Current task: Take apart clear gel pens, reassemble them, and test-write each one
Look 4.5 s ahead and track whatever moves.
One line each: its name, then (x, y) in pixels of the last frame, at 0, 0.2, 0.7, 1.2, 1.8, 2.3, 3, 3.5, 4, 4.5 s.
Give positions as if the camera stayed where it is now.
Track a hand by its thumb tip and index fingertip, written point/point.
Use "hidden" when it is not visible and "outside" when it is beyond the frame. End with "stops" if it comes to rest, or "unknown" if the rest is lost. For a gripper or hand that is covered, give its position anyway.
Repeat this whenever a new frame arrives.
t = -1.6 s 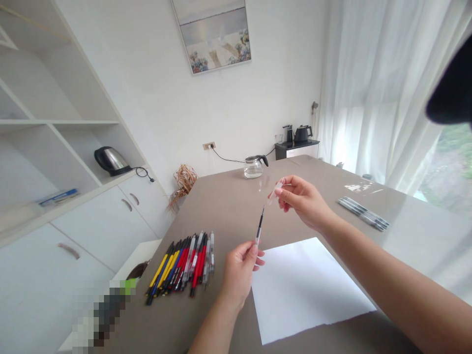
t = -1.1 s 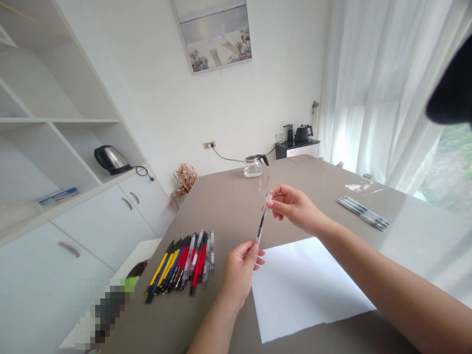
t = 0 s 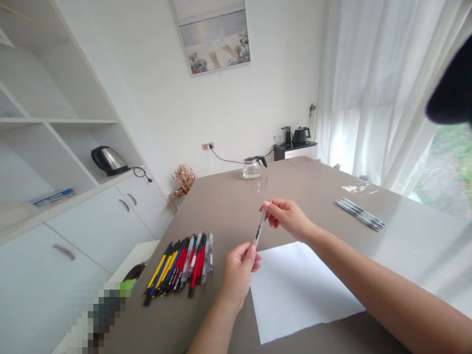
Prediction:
clear gel pen: (258, 234) (259, 235) (258, 236) (257, 234) (257, 235) (257, 235) (257, 237) (257, 237) (258, 238) (253, 226)
left hand: (256, 246)/(260, 245) (256, 247)/(261, 246) (255, 247)/(259, 245) (255, 246)/(258, 244) (254, 245)/(258, 245) (254, 246)/(259, 245) (253, 245)/(259, 246) (253, 245)/(260, 249) (257, 248)/(264, 254) (254, 246)/(254, 237)
right hand: (267, 203)/(263, 214) (268, 205)/(269, 218) (267, 206)/(273, 215) (268, 204)/(264, 210) (267, 205)/(264, 213) (267, 205)/(266, 212) (266, 206)/(271, 215) (266, 208)/(271, 217) (266, 207)/(266, 214) (252, 231)/(253, 237)

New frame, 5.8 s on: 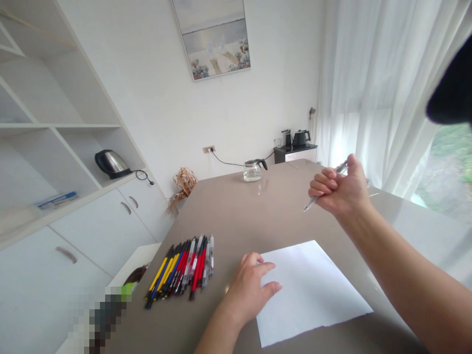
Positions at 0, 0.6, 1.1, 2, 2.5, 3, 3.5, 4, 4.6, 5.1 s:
clear gel pen: (327, 183) (326, 187) (329, 187) (328, 186) (318, 193) (277, 230) (276, 242) stops
left hand: (281, 286)/(278, 266) (289, 301)/(286, 278) (301, 321)/(288, 280) (302, 319)/(289, 281) unknown
right hand: (351, 157)/(338, 178) (358, 161)/(342, 182) (353, 163)/(345, 181) (355, 164)/(342, 182) (323, 168)/(319, 173) (265, 235)/(269, 234) (265, 248)/(263, 253) stops

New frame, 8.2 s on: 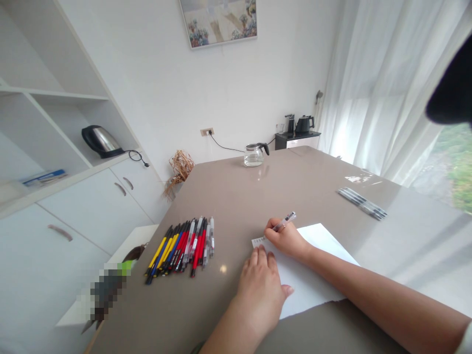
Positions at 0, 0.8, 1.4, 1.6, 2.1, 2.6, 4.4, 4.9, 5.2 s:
clear gel pen: (282, 224) (303, 206) (339, 177) (359, 182) (361, 184) (360, 184) hidden hidden (362, 202)
right hand: (271, 232)/(269, 236) (280, 211)/(280, 213) (354, 163)/(333, 176) (407, 158)/(372, 186) (413, 159)/(375, 186) (397, 159)/(374, 186) unknown

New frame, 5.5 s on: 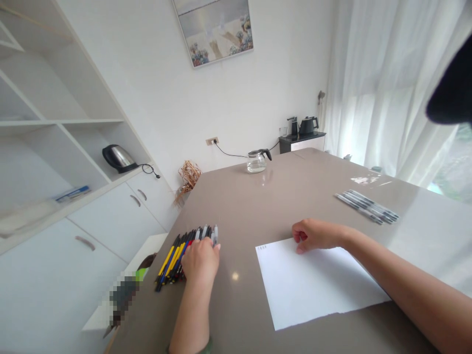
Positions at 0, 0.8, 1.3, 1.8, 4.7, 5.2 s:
clear gel pen: (216, 239) (220, 244) (273, 232) (277, 248) (283, 235) (283, 232)
clear pen front barrel: hidden hidden (277, 218) (266, 245) hidden hidden
left hand: (220, 245)/(214, 246) (221, 251)/(217, 257) (269, 255)/(266, 257) (261, 245)/(266, 241) unknown
right hand: (302, 252)/(301, 244) (302, 252)/(301, 245) (277, 227)/(274, 235) (278, 248)/(276, 262) (286, 242)/(285, 250) (287, 240)/(285, 247)

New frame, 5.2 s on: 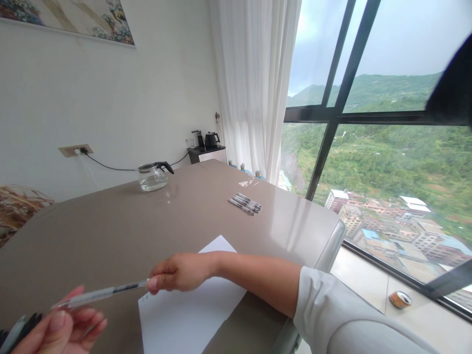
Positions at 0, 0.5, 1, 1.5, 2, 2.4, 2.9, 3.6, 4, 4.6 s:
clear gel pen: (137, 285) (136, 294) (136, 292) (136, 288) (127, 297) (122, 309) (126, 315) (131, 331) (130, 328) (150, 282)
clear pen front barrel: hidden hidden (82, 307) (85, 303) (64, 323) (82, 320) (78, 322) (41, 336) (43, 331) (82, 312)
right hand: (149, 289)/(152, 297) (148, 295)/(154, 301) (144, 295)/(151, 302) (145, 293)/(152, 300) (142, 293)/(153, 302) (126, 315)/(130, 312) (124, 312)/(124, 322) (123, 326)/(125, 332) (122, 325)/(126, 328) (141, 273)/(144, 279)

